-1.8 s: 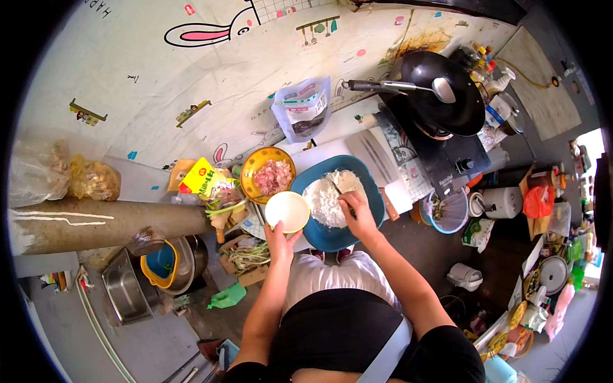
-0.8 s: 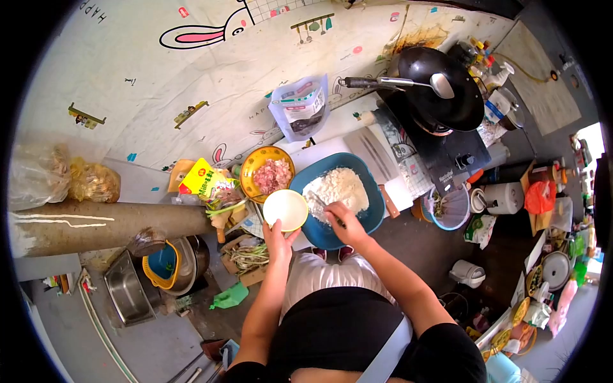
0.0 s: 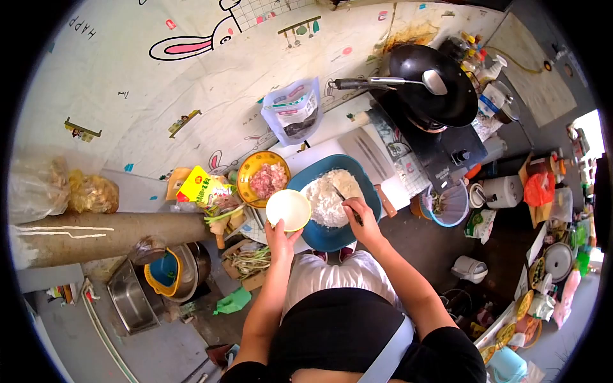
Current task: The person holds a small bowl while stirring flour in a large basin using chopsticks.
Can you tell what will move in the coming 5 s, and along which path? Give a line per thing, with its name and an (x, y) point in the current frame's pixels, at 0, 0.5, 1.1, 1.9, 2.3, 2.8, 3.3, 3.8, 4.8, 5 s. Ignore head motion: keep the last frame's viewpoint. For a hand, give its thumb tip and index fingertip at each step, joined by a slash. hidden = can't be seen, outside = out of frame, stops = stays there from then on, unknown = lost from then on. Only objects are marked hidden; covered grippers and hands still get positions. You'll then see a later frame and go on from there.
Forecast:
small white bowl with green outside: (288, 211) (290, 210) (292, 209) (287, 210) (286, 211) (287, 209) (291, 207) (304, 202) (293, 207) (290, 209)
pair of dark chopsticks: (346, 202) (340, 213) (333, 216) (336, 213) (346, 208) (340, 197) (347, 200) (360, 203) (355, 205) (341, 206)
left hand: (280, 218)/(274, 213) (282, 218)/(276, 212) (285, 215)/(279, 209) (280, 217)/(273, 211) (278, 218)/(273, 212) (279, 217)/(273, 211) (284, 214)/(276, 209) (297, 208)/(283, 201) (285, 213)/(278, 207) (283, 216)/(275, 210)
right hand: (345, 209)/(344, 206) (338, 217)/(336, 214) (334, 221)/(333, 219) (335, 217)/(334, 214) (345, 210)/(345, 210) (340, 197)/(339, 199) (348, 199)/(346, 203) (364, 201)/(359, 202) (351, 209)/(350, 204) (340, 211)/(339, 206)

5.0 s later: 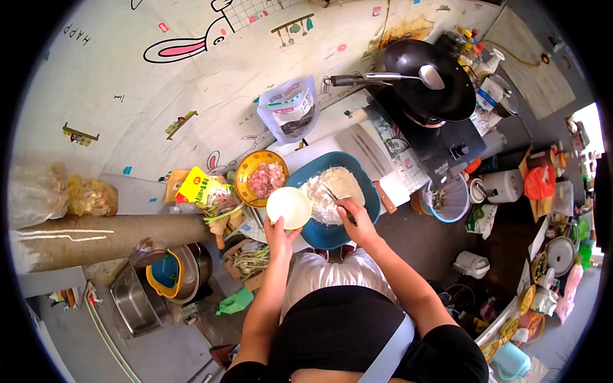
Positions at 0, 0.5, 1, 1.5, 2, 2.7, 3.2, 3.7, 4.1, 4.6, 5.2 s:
small white bowl with green outside: (288, 208) (286, 210) (285, 212) (281, 215) (281, 216) (282, 214) (282, 214) (285, 212) (292, 208) (296, 206) (305, 200)
pair of dark chopsticks: (339, 203) (331, 211) (325, 216) (329, 212) (334, 211) (322, 217) (321, 221) (347, 201) (334, 208) (334, 213) (356, 203)
left hand: (281, 215)/(274, 209) (277, 218)/(273, 212) (277, 219)/(272, 213) (273, 223)/(268, 217) (272, 223)/(268, 217) (273, 222)/(268, 216) (274, 223)/(268, 217) (277, 219)/(269, 214) (284, 214)/(275, 207) (289, 211)/(279, 205) (298, 206)/(285, 198)
right hand: (338, 209)/(337, 204) (331, 215)/(328, 211) (324, 222)/(323, 217) (326, 222)/(326, 215) (332, 217)/(331, 212) (318, 224)/(318, 217) (321, 229)/(320, 226) (346, 207)/(345, 205) (335, 214)/(334, 211) (334, 221)/(332, 215) (355, 208)/(352, 203)

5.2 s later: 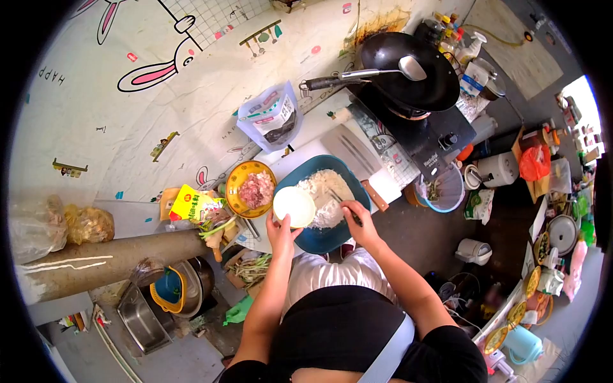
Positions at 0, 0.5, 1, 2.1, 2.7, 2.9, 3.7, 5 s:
small white bowl with green outside: (294, 207) (295, 204) (299, 200) (286, 209) (286, 214) (286, 216) (280, 222) (279, 225)
pair of dark chopsticks: (344, 205) (345, 203) (359, 202) (340, 205) (342, 201) (337, 205) (316, 221) (334, 205)
left hand: (287, 213)/(275, 207) (289, 210)/(276, 204) (297, 208)/(277, 200) (278, 216)/(273, 209) (278, 222)/(273, 215) (277, 222)/(274, 216) (272, 229)/(268, 223) (271, 232)/(268, 227)
right hand: (344, 211)/(341, 205) (346, 206)/(344, 203) (360, 201)/(358, 200) (341, 210)/(338, 206) (338, 207)/(338, 201) (335, 208)/(334, 205) (317, 226)/(316, 223) (334, 210)/(333, 205)

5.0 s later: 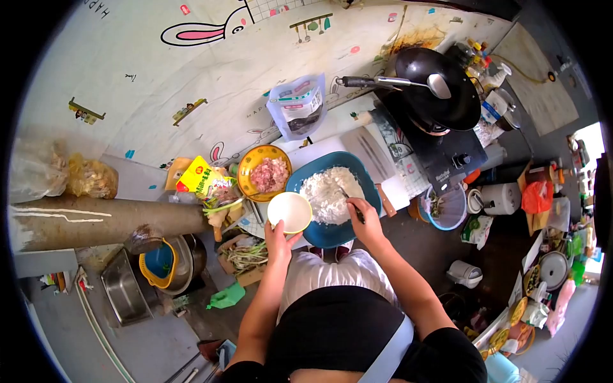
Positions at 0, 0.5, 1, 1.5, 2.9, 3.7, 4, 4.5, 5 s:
pair of dark chopsticks: (350, 201) (339, 209) (345, 203) (319, 219) (338, 208) (332, 202) (319, 216) (328, 196) (351, 200)
right hand: (349, 205)/(349, 201) (336, 211)/(334, 205) (342, 209)/(340, 203) (316, 227)/(315, 222) (339, 214)/(337, 209) (329, 210)/(327, 205) (321, 223)/(318, 218) (327, 205)/(324, 200) (352, 201)/(350, 201)

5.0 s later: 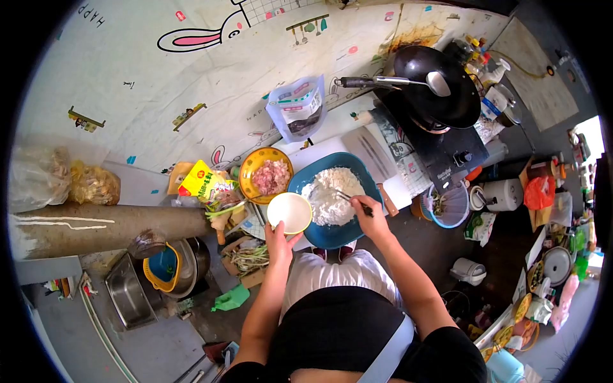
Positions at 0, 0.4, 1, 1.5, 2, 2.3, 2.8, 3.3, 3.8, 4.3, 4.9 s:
small white bowl with green outside: (289, 214) (293, 213) (297, 211) (298, 210) (297, 211) (300, 208) (302, 208) (304, 207) (305, 205) (309, 203) (316, 200)
pair of dark chopsticks: (352, 201) (334, 216) (349, 210) (339, 210) (357, 204) (343, 213) (338, 219) (349, 208) (360, 214) (353, 216) (375, 208)
left hand: (281, 220)/(275, 215) (285, 220)/(279, 213) (289, 218)/(284, 211) (290, 216)/(285, 209) (289, 216)/(283, 209) (292, 214)/(286, 207) (294, 212)/(289, 205) (295, 212)/(290, 205) (296, 209)/(292, 203) (302, 208)/(292, 201) (315, 206)/(296, 194)
right hand: (354, 202)/(352, 201) (337, 220)/(335, 216) (347, 216)/(346, 210) (336, 216)/(335, 210) (355, 208)/(354, 203) (343, 220)/(341, 215) (336, 227)/(336, 221) (345, 217)/(346, 212) (360, 213)/(358, 213) (353, 219)/(352, 218) (374, 208)/(372, 207)

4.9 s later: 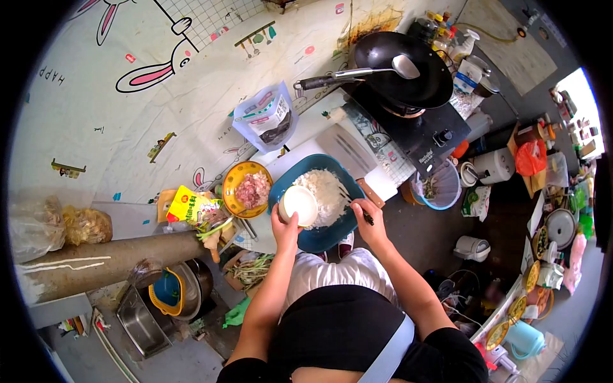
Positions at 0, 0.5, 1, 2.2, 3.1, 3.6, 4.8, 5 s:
small white bowl with green outside: (298, 206) (296, 206) (295, 204) (279, 220) stops
pair of dark chopsticks: (355, 205) (355, 204) (353, 204) (335, 210) (326, 216) (326, 219) (327, 217) (329, 211)
left hand: (297, 212)/(278, 203) (297, 212)/(276, 203) (290, 210)/(276, 204) (271, 228)/(266, 221) stops
right hand: (354, 205)/(353, 204) (353, 203)/(353, 202) (351, 205)/(351, 203) (334, 215)/(334, 213) (327, 220)/(327, 218) (325, 223)/(325, 221) (325, 221)/(325, 219) (330, 214)/(330, 212)

